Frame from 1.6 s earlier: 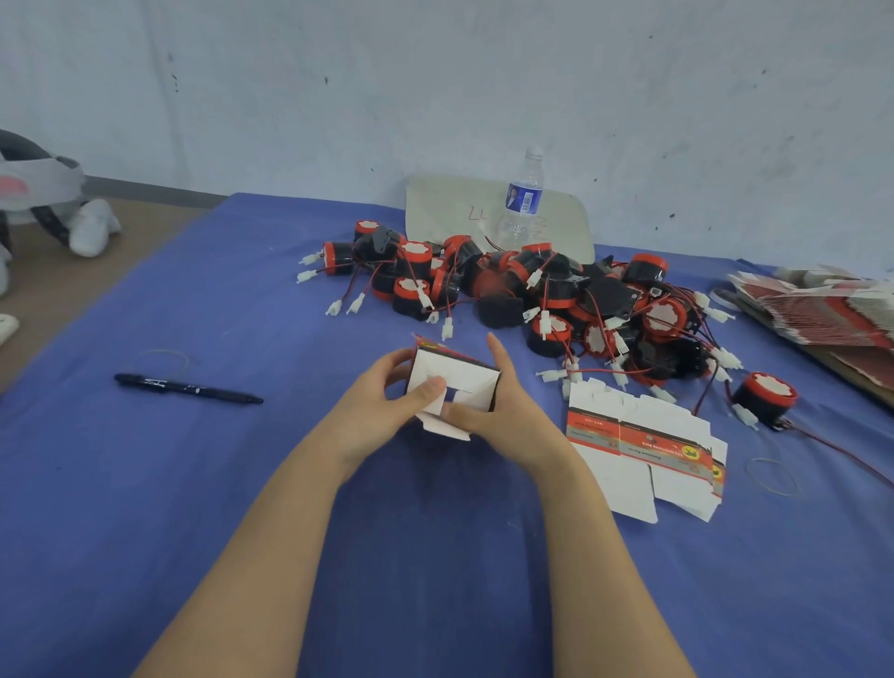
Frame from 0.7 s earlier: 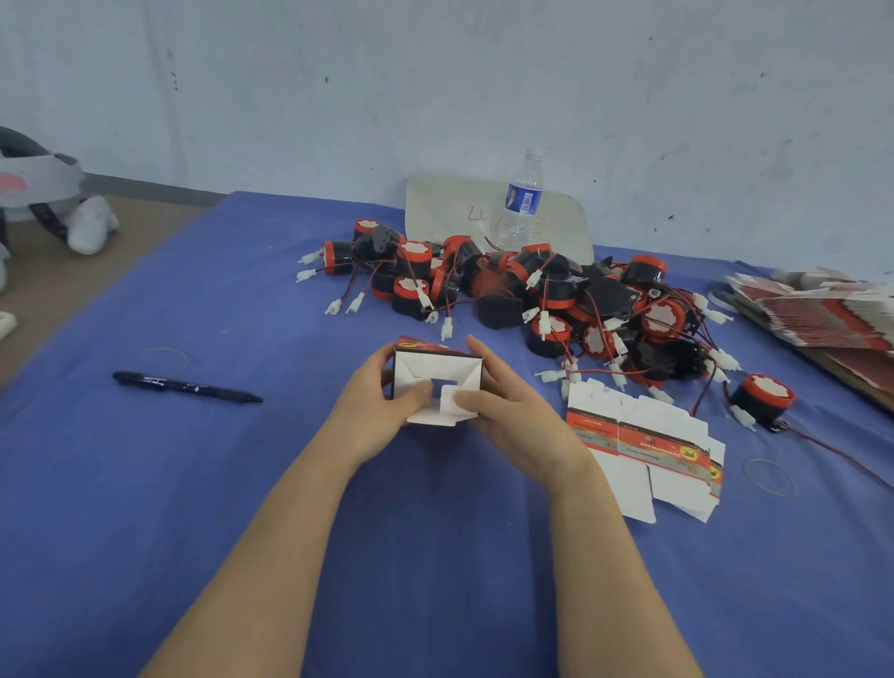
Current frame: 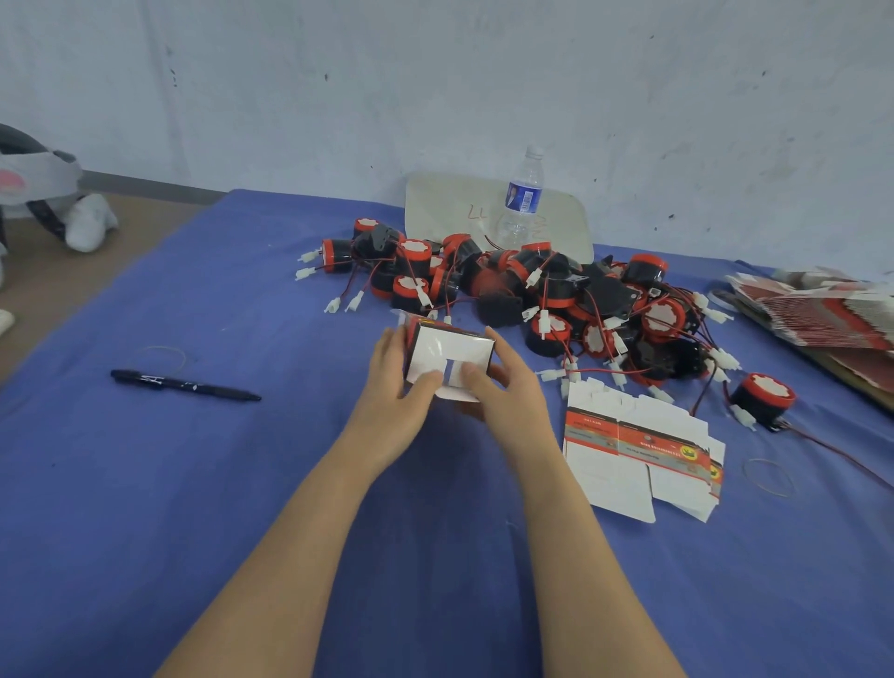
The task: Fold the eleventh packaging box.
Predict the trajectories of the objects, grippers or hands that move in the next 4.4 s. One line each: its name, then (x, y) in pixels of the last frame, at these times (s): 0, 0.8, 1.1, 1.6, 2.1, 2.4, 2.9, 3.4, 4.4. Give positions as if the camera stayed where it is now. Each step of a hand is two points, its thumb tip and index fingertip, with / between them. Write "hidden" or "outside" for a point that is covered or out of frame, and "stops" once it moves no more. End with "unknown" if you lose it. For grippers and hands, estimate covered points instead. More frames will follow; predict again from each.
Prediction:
red and white packaging box: (448, 358) (431, 354) (433, 360) (432, 357) (414, 329) (422, 334) (445, 373) (433, 388) (434, 402)
left hand: (436, 367)/(424, 320) (420, 361)/(403, 324) (417, 369)/(396, 327) (421, 365)/(403, 326) (436, 312)/(390, 317) (379, 318)/(436, 336) (398, 332)/(389, 317) (383, 366)/(401, 335) (422, 334)/(421, 339)
right hand: (467, 366)/(478, 329) (449, 357)/(464, 324) (448, 372)/(464, 338) (447, 361)/(458, 332) (435, 341)/(492, 300) (406, 359)/(412, 340) (400, 404)/(424, 421) (478, 368)/(458, 339) (460, 338)/(450, 338)

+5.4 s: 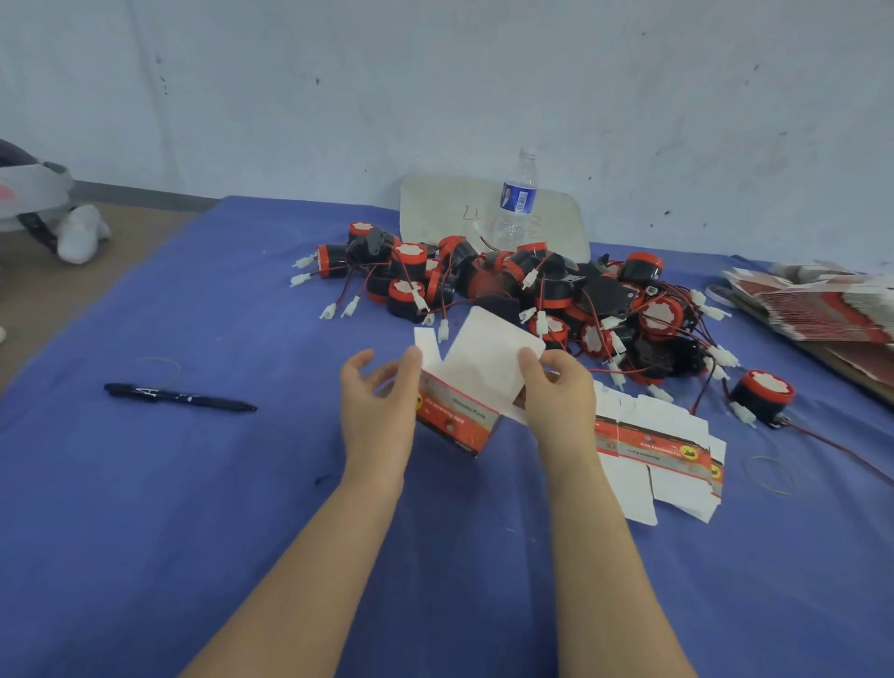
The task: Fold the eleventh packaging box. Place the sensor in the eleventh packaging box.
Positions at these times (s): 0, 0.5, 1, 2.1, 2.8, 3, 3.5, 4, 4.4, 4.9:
red and white packaging box: (464, 396) (442, 393) (417, 394) (373, 370) (431, 394) (424, 397) (427, 397) (436, 401) stops
black and red wired sensor: (496, 306) (496, 306) (496, 306) (435, 384) (441, 337) (419, 374) (408, 381) (412, 390) stops
left hand: (409, 344)/(380, 346) (416, 333)/(407, 334) (358, 369)/(352, 357) (320, 376)/(310, 336) (379, 346)/(408, 351) (375, 344)/(405, 347) (409, 379)/(401, 351) (417, 379)/(400, 360) (416, 381)/(403, 360) (438, 373)/(405, 365)
right hand: (524, 344)/(521, 372) (472, 387)/(457, 373) (546, 353)/(571, 328) (425, 358)/(444, 377) (457, 361)/(430, 297) (413, 397)/(401, 335) (413, 384)/(434, 372) (522, 311)/(538, 285) (469, 344)/(476, 324) (461, 354)/(480, 362)

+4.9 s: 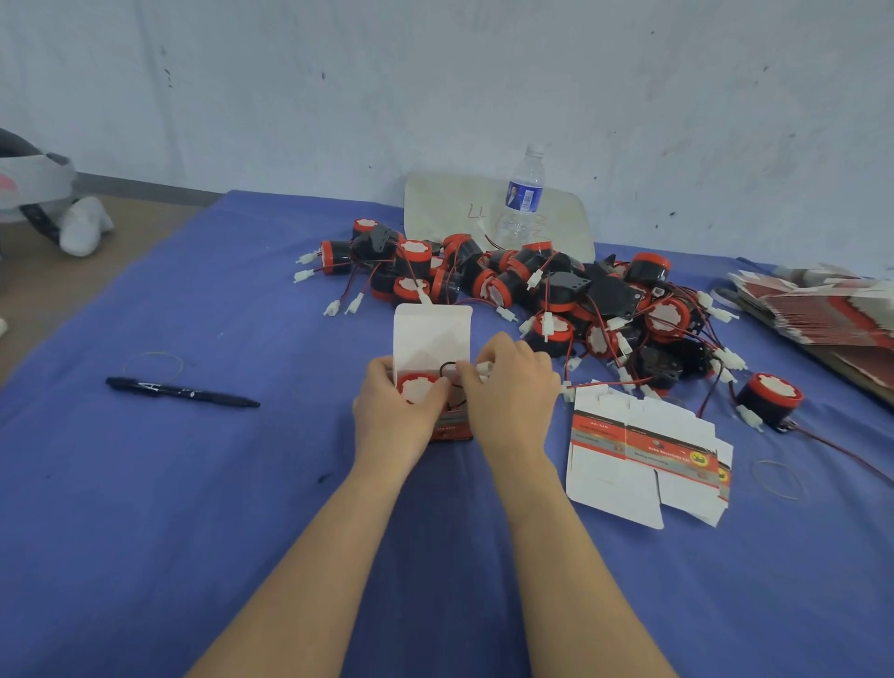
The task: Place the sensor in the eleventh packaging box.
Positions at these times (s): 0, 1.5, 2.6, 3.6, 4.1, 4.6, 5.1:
left hand: (443, 372)/(410, 364) (405, 364)/(407, 335) (399, 372)/(394, 350) (419, 395)/(435, 367) (405, 396)/(433, 379) (409, 390)/(429, 387) (438, 384)/(413, 349)
right hand: (467, 353)/(485, 362) (468, 384)/(452, 385) (450, 374)/(448, 382) (439, 390)/(434, 368) (446, 390)/(445, 391) (462, 379)/(447, 369) (459, 391)/(452, 370)

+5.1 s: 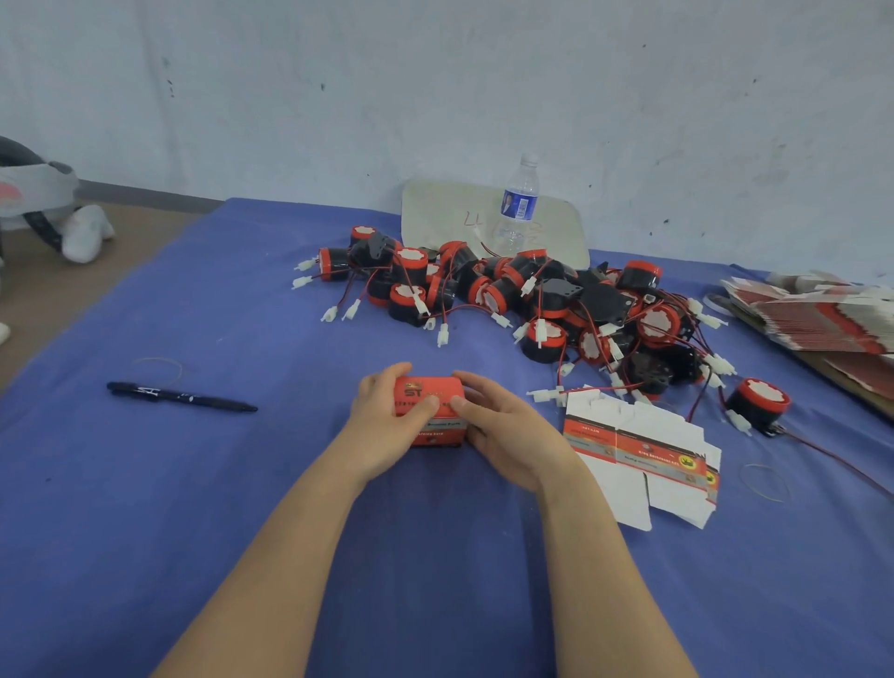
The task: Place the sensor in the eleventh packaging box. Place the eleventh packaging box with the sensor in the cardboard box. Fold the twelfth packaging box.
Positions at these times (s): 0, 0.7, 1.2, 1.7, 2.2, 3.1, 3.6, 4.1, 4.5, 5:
red and white packaging box: (430, 410) (427, 400) outside hidden hidden hidden hidden hidden hidden hidden
red and white packaging box: (636, 453) (636, 453) (636, 453) (636, 453) (645, 453) (690, 360) (461, 316) (438, 337) (441, 343) (438, 351)
left hand: (432, 389)/(408, 355) (402, 374)/(405, 361) outside outside (597, 426)/(600, 412) (622, 347)/(632, 336) (472, 324)/(414, 297) (444, 357)/(393, 319) (461, 363)/(383, 306) (479, 364)/(381, 307)

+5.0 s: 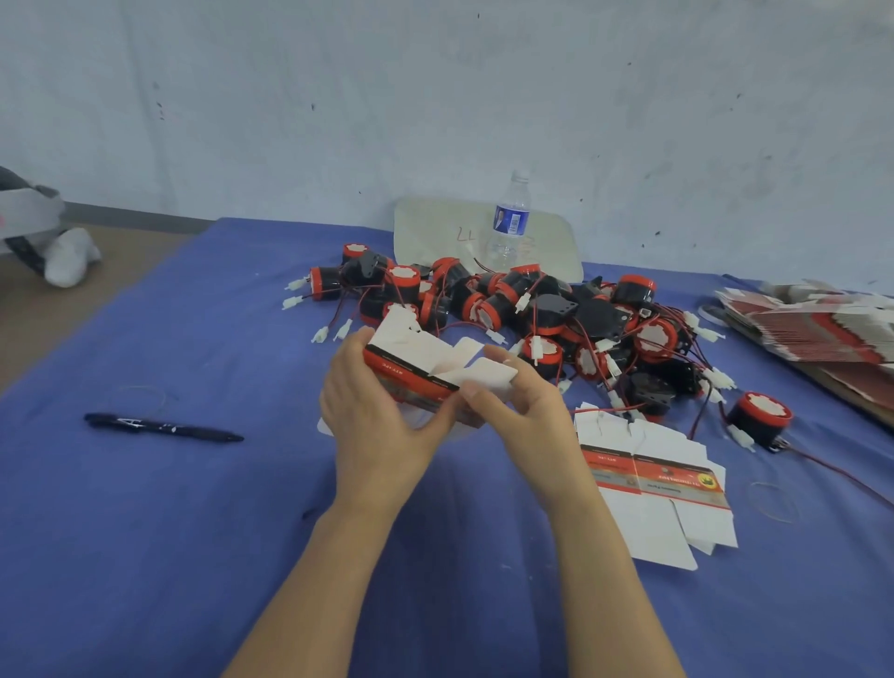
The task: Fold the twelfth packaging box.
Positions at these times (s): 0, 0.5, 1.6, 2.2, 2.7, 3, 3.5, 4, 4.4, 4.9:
red and white packaging box: (430, 375) (467, 369) (466, 407) (463, 414) (478, 423) (480, 398) (452, 407) (447, 378) (451, 367) (449, 388)
left hand: (473, 388)/(371, 330) (504, 399)/(460, 345) (485, 394)/(452, 376) (420, 343)/(439, 357) (450, 355)/(466, 372) (469, 403)/(452, 344) (426, 410)/(439, 365) (423, 390)/(430, 349) (421, 378)/(433, 342) (417, 385)/(418, 358)
right hand: (463, 385)/(463, 361) (505, 348)/(492, 315) (491, 354)/(503, 328) (500, 351)/(487, 366) (492, 389)/(446, 381) (503, 391)/(498, 343) (466, 401)/(468, 365) (485, 372)/(474, 345) (473, 364)/(474, 331) (466, 397)/(470, 359)

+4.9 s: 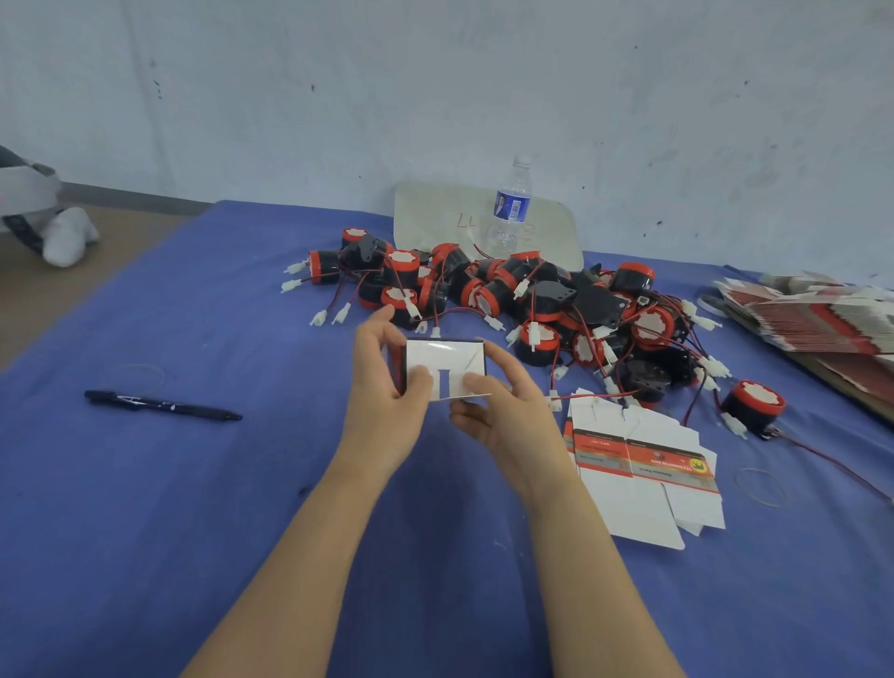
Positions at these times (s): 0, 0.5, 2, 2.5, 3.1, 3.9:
red and white packaging box: (444, 369) (461, 376) (428, 343) (465, 360) (419, 392) (434, 407)
left hand: (413, 366)/(415, 339) (490, 388)/(477, 386) (390, 340)/(375, 315) (446, 350)/(453, 327) (374, 368)/(366, 344) (417, 337)/(427, 365)
right hand: (462, 379)/(467, 341) (475, 387)/(487, 351) (460, 345)/(459, 342) (452, 362)/(435, 348) (450, 384)/(443, 376) (449, 358)/(444, 358)

